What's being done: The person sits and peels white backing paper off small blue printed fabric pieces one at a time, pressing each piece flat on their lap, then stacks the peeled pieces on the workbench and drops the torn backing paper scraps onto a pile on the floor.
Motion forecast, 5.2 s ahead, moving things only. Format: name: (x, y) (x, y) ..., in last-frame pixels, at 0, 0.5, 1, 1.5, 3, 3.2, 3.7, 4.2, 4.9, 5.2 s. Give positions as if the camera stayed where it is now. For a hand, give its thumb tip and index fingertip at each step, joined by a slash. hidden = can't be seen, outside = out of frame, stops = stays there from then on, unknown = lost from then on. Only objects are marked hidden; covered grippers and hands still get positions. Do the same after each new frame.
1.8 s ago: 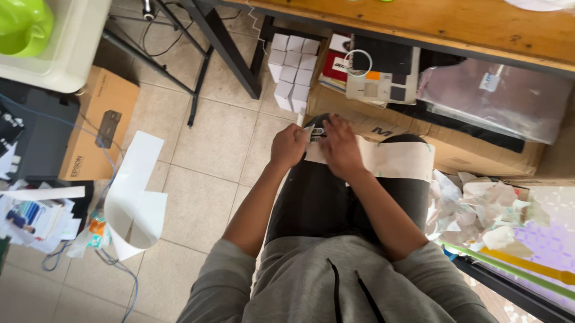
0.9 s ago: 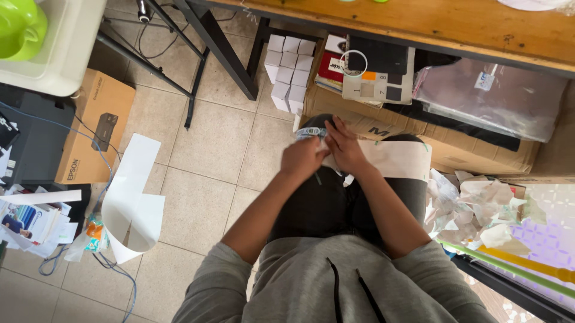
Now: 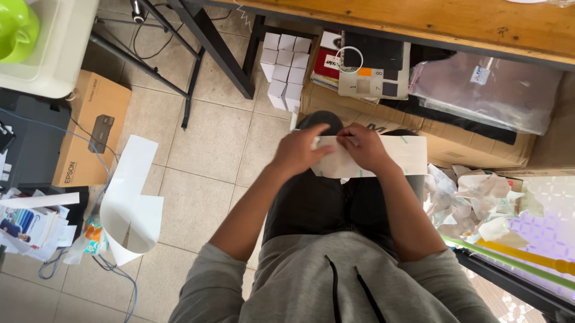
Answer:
long white backing paper strip: (373, 156) (374, 154) (375, 157) (377, 154) (378, 157) (379, 157) (376, 158) (385, 155) (387, 158) (389, 159)
crumpled white paper scrap: hidden hidden hidden (279, 149) (273, 152) (156, 145) hidden hidden (243, 158) (303, 151)
left hand: (329, 150)/(323, 131) (320, 154)/(322, 150) (327, 145)/(324, 144) (266, 140)/(272, 139) (237, 134)/(241, 141) (135, 136)/(149, 140) (330, 148)/(318, 129) (317, 154)/(318, 151) (242, 161)/(243, 153) (303, 155)/(299, 147)
right hand: (341, 139)/(341, 135) (341, 139)/(339, 136) (337, 139)/(336, 137) (337, 133)/(341, 130) (326, 132)/(339, 113) (329, 132)/(342, 115) (342, 151)/(346, 145) (336, 125)/(336, 125) (346, 130)/(343, 123) (339, 133)/(350, 117)

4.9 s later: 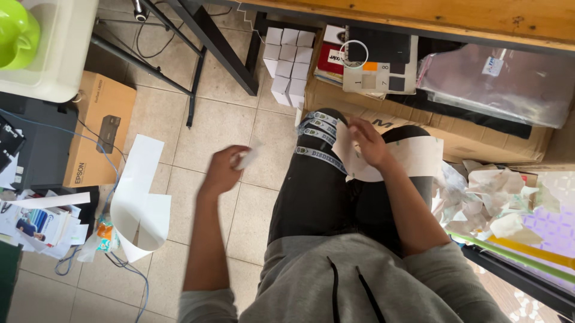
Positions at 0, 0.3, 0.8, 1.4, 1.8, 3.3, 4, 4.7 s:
bunch of blue printed fabric straps: (319, 136) (323, 135) (335, 148) (332, 139) (331, 141) (334, 149) (325, 153) (322, 153)
long white backing paper strip: (394, 156) (397, 157) (402, 157) (400, 150) (399, 152) (397, 153) (381, 149) (392, 144)
crumpled white paper scrap: (246, 159) (307, 151) (317, 135) (301, 143) (299, 130) hidden (293, 157) (386, 182)
left hand: (245, 162)/(246, 154) (307, 154)/(303, 147) (324, 146)/(328, 110) (309, 146)/(304, 136) (306, 144)/(304, 105) (302, 152)/(299, 148) (310, 177)/(304, 128) (394, 199)/(392, 158)
right hand: (351, 128)/(348, 121) (343, 132)/(355, 114) (355, 131)/(349, 120) (396, 115)/(389, 118) (376, 126)/(372, 128) (485, 154)/(489, 149) (472, 190)/(516, 173) (400, 163)/(384, 160)

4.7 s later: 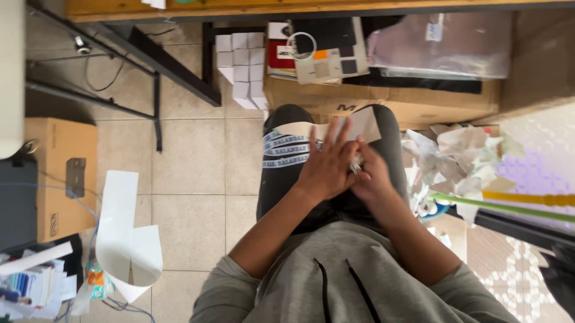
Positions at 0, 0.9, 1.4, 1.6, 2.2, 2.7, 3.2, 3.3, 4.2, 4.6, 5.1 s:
bunch of blue printed fabric straps: (287, 150) (305, 152) (320, 154) (324, 154) (332, 153) (313, 151) (313, 151) (313, 151) (313, 151) (313, 151) (319, 153)
long white backing paper strip: (355, 126) (346, 134) (346, 139) (349, 137) (356, 138) (371, 140) stops
crumpled white paper scrap: (356, 164) (500, 152) (542, 159) (569, 154) (522, 161) (480, 168) (505, 186) (507, 181) (468, 159) hidden hidden
left hand: (366, 179)/(355, 140) (297, 152)/(288, 141) (308, 168)/(305, 140) (311, 167)/(307, 140) (324, 163)/(327, 124) (467, 174)/(475, 166) (471, 159)/(477, 152) (463, 157)/(478, 147) (468, 175)/(473, 140) (425, 171)/(437, 140) (316, 148)/(315, 122)
right hand: (366, 143)/(352, 143) (505, 136)/(506, 134) (529, 157)/(553, 142) (559, 156)/outside (544, 140)/(569, 129) (517, 168)/(497, 153) (508, 178)/(504, 166) (514, 186)/(510, 168) (475, 178)/(469, 175) (544, 166)/(533, 156) (542, 155)/(569, 140)

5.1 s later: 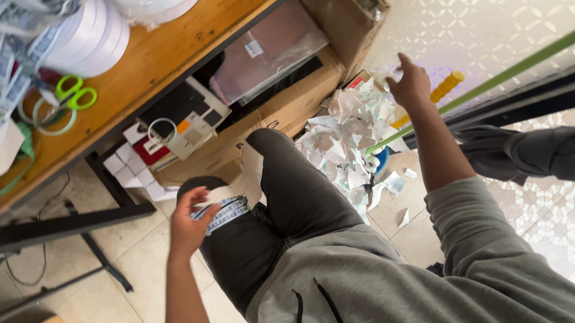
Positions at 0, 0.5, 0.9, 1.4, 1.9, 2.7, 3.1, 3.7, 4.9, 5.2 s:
bunch of blue printed fabric straps: (225, 212) (213, 220) (210, 229) (210, 229) (204, 232) (215, 219) (203, 216) (177, 214) (288, 154) (296, 166)
long white backing paper strip: (248, 178) (213, 207) (211, 198) (251, 185) (229, 217) (227, 209) (207, 220) (229, 199) (325, 138) (327, 137)
left hand: (221, 208)/(205, 189) (204, 248)/(180, 221) (199, 244)/(194, 236) (184, 254)/(182, 248) (208, 257)/(177, 226) (206, 247)/(204, 238) (209, 232)/(201, 222) (188, 218)/(181, 198) (288, 169)/(282, 152) (286, 182)/(285, 166)
right hand: (389, 82)/(396, 59) (234, 195)/(223, 182) (202, 213)/(201, 213) (279, 104)/(282, 110) (345, 93)/(341, 72) (290, 108)/(285, 105) (328, 99)/(338, 73) (262, 162)/(262, 162) (332, 127)/(317, 127) (327, 132)/(322, 132)

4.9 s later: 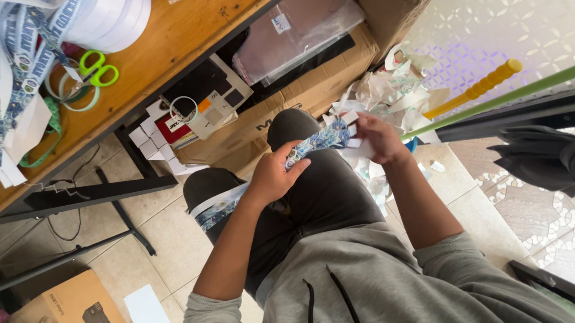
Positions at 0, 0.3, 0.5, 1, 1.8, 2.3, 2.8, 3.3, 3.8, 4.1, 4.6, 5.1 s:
bunch of blue printed fabric straps: (310, 145) (317, 157) (304, 168) (284, 173) (224, 166) (200, 166) (152, 161) (206, 162) (252, 155) (234, 157) (232, 168) (188, 249)
long white backing paper strip: (352, 133) (354, 129) (397, 102) hidden hidden hidden hidden hidden hidden hidden hidden hidden
left hand: (309, 162)/(304, 143) (305, 175)/(306, 158) (294, 182)/(296, 165) (282, 181)/(281, 165) (232, 171)/(225, 151) (189, 159)/(194, 142) (114, 135)/(108, 113) (137, 100)/(130, 91) (245, 169)/(238, 167) (237, 176)/(234, 174) (247, 191)/(228, 163) (204, 253)/(188, 235)
right hand: (360, 118)/(343, 116) (353, 122)/(348, 121) (394, 95)/(388, 99) (318, 159)/(315, 150) (432, 86)/(424, 84) (431, 82)/(420, 63) (369, 99)/(359, 73) (255, 205)/(245, 205) (247, 145)/(237, 142) (252, 141)/(233, 147) (233, 165)/(217, 150) (204, 267)/(149, 231)

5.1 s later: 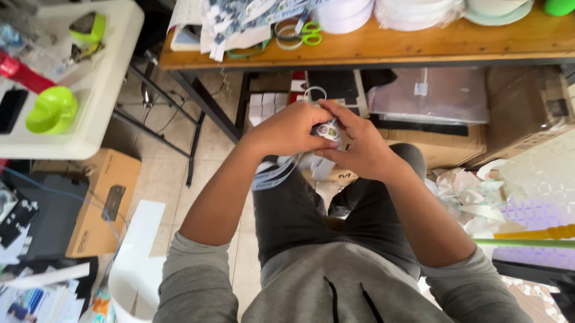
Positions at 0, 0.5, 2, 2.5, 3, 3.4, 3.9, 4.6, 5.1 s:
bunch of blue printed fabric straps: (327, 132) (324, 81) outside outside outside outside outside outside outside
left hand: (331, 143)/(329, 127) (323, 95)/(323, 62) outside outside outside outside outside outside (232, 6)/(254, 9)
right hand: (324, 151)/(327, 101) (327, 105)/(327, 62) outside outside outside outside outside outside outside

